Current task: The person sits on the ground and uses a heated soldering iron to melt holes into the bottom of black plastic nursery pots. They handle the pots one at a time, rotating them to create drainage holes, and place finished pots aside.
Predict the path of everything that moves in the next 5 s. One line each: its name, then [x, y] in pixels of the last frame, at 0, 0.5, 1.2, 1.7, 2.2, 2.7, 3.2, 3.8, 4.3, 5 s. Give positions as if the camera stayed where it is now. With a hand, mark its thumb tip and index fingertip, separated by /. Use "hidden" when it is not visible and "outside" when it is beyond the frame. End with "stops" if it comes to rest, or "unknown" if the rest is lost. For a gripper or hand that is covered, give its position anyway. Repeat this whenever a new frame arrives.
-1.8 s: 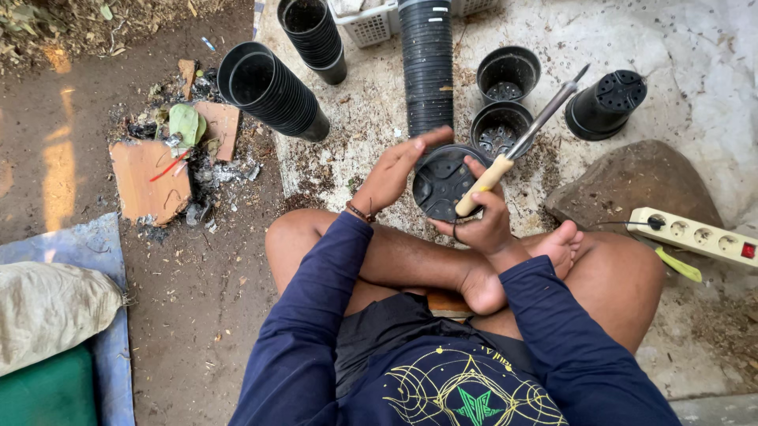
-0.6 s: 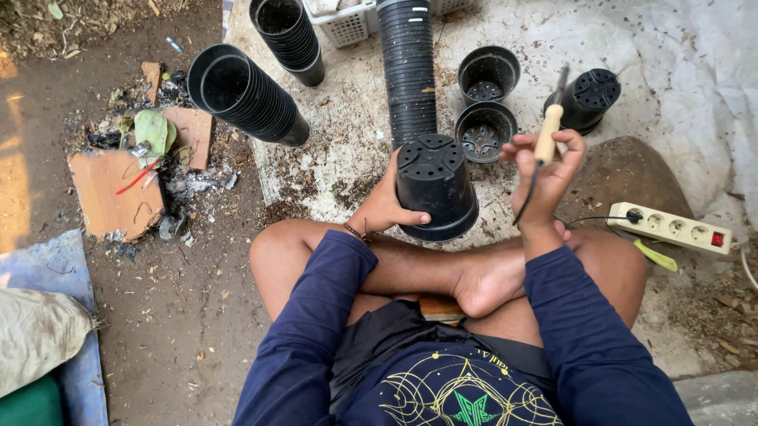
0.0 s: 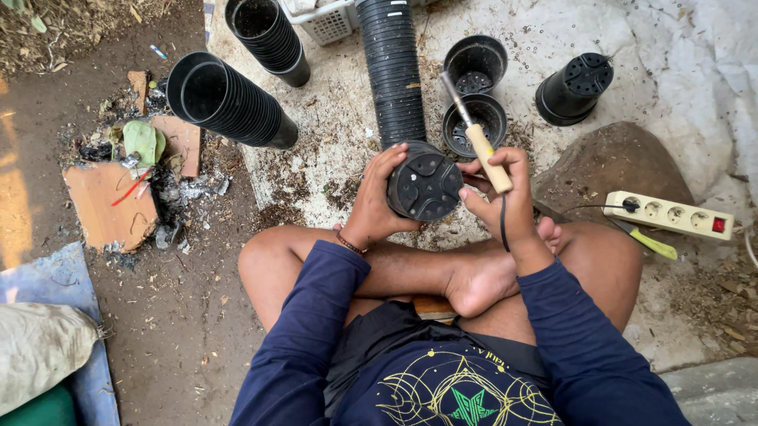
black plastic nursery pot: [423, 183] [424, 184] [427, 190] [368, 151] [377, 151] [379, 150] [381, 150] [387, 152] [393, 154] [394, 154]
soldering iron with wooden handle: [476, 134] [510, 118] [504, 125] [505, 204] [490, 212] [494, 215] [489, 217] [491, 208] stops
left hand: [422, 222]/[405, 153] [420, 221]/[404, 155] [422, 225]/[409, 162] [384, 185]/[339, 133] [396, 183]/[350, 137] [399, 182]/[351, 135] [398, 183]/[356, 138] [398, 185]/[366, 142] [404, 186]/[373, 141] [404, 187]/[374, 140]
right hand: [463, 191]/[491, 161] [490, 159]/[516, 146] [508, 155]/[520, 153] [555, 217]/[537, 209] [526, 232]/[514, 221] [530, 233]/[521, 222] [521, 234]/[517, 227] [516, 211]/[519, 213] [511, 204]/[512, 207] [515, 204]/[513, 205]

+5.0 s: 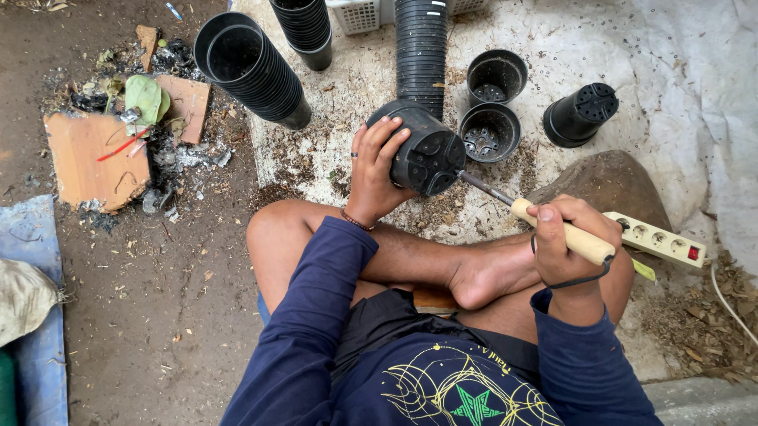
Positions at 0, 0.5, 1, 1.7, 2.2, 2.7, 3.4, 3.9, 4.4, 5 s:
soldering iron with wooden handle: [520, 207] [521, 206] [520, 216] [519, 215] [561, 218] [534, 221] [520, 219] [522, 218] [532, 223] [510, 220]
left hand: [421, 184]/[407, 131] [424, 185]/[407, 130] [428, 191]/[407, 135] [429, 193]/[406, 133] [426, 192]/[400, 127] [426, 192]/[397, 126] [432, 190]/[405, 130] [432, 189]/[406, 129] [431, 191]/[415, 135] [428, 194]/[423, 138]
right hand: [545, 206]/[540, 208] [547, 206]/[541, 208] [549, 218]/[544, 223] [546, 219]/[542, 221] [619, 227]/[597, 234] [577, 230]/[564, 228] [553, 226]/[547, 229] [556, 226]/[551, 230] [582, 248]/[574, 236] [542, 241]/[537, 230]

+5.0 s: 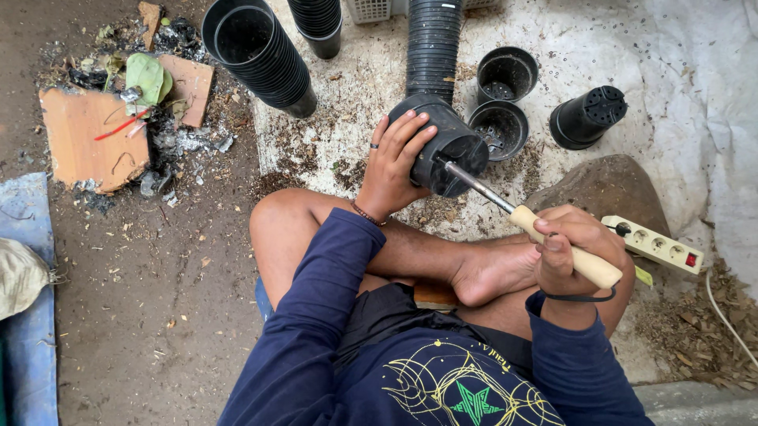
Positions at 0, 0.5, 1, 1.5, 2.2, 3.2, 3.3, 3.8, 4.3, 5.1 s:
right hand: [552, 238]/[546, 227] [555, 239]/[550, 228] [552, 241]/[547, 230] [553, 229]/[548, 226] [556, 221]/[549, 217] [556, 223]/[549, 219] [554, 222]/[548, 220] [550, 220]/[545, 219] [544, 214]/[542, 217] [549, 220]/[546, 220]

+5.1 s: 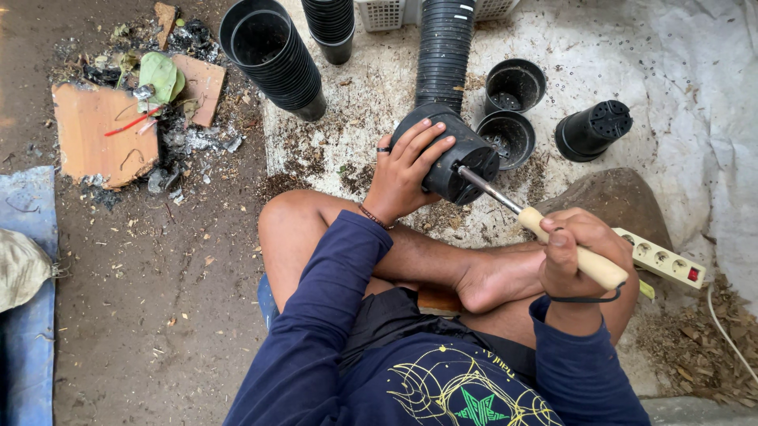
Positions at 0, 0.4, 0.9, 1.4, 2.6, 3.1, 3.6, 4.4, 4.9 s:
soldering iron with wooden handle: [528, 217] [526, 219] [526, 221] [526, 222] [520, 226] [551, 227] [608, 223] [603, 223] [612, 219]
left hand: [442, 192]/[452, 141] [445, 195]/[453, 143] [445, 195]/[453, 144] [446, 196]/[452, 144] [446, 196]/[450, 143] [448, 198]/[446, 138] [450, 202]/[435, 134] [446, 203]/[427, 128] [445, 203]/[429, 125]
right hand: [558, 231]/[555, 231] [559, 232]/[553, 233] [560, 235]/[555, 236] [556, 238]/[552, 237] [542, 241]/[542, 239] [605, 249]/[594, 243] [681, 255]/[654, 244] [668, 260]/[640, 243] [663, 259]/[643, 237]

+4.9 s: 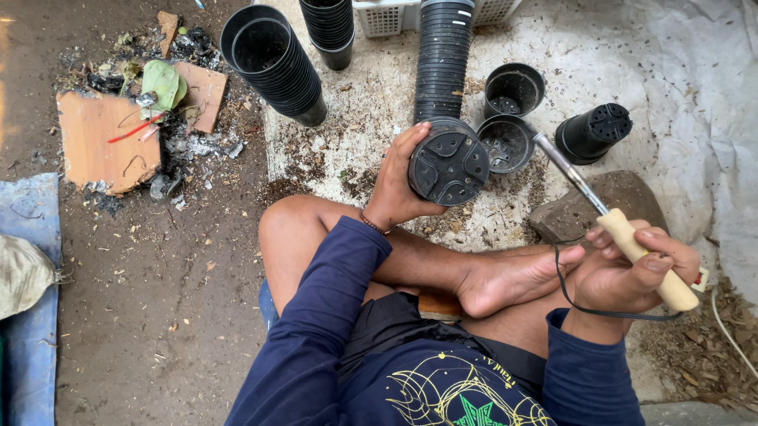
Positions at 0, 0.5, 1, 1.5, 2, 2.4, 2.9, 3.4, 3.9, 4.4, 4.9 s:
black plastic nursery pot: [448, 163] [451, 179] [438, 165] [427, 159] stops
soldering iron with wooden handle: [611, 220] [619, 188] [593, 191] [553, 227] [544, 223] stops
left hand: [444, 207]/[426, 130] [449, 222]/[427, 144] [439, 211]/[406, 127] [421, 191]/[403, 124] [422, 195]/[403, 122] stops
right hand: [663, 260]/[644, 238] [620, 240]/[636, 215] [605, 240]/[618, 209] [598, 261]/[580, 237] [582, 254]/[569, 235] [584, 253]/[571, 233] [578, 252]/[565, 232] [579, 248]/[565, 232] stops

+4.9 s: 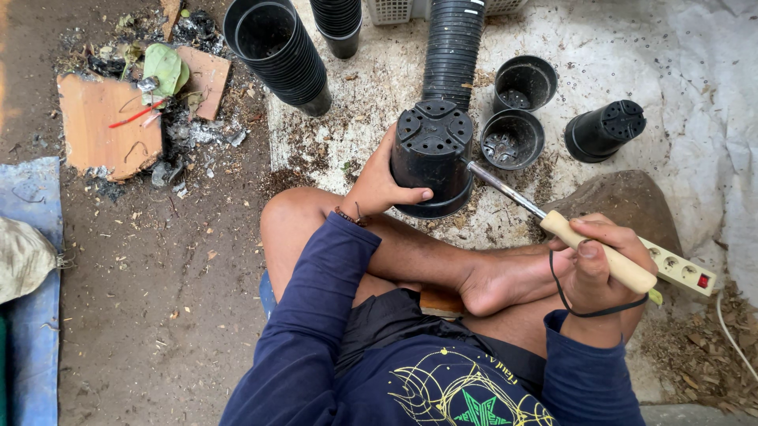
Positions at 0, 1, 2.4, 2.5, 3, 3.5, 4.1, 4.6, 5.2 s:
black plastic nursery pot: [432, 157] [430, 157] [432, 157] [432, 158] [457, 161] [470, 168] [479, 171] [484, 169] [480, 178]
soldering iron with wooden handle: [551, 221] [540, 220] [566, 222] [605, 216] [550, 166] [516, 157] [522, 161] [528, 180] [525, 179]
left hand: [429, 195]/[412, 115] [428, 194]/[407, 114] [427, 192]/[410, 117] [425, 191]/[410, 119] [448, 187]/[433, 125] [467, 159]/[452, 129] [452, 127]/[462, 127] [480, 154]/[470, 109] [467, 146]/[456, 102]
right hand: [588, 248]/[575, 231] [572, 248]/[564, 228] [618, 247]/[596, 232] [661, 243]/[630, 229] [545, 177]/[550, 172] [478, 199]/[513, 168] [488, 196]/[519, 174] [513, 192]/[530, 171] [517, 191]/[526, 172]

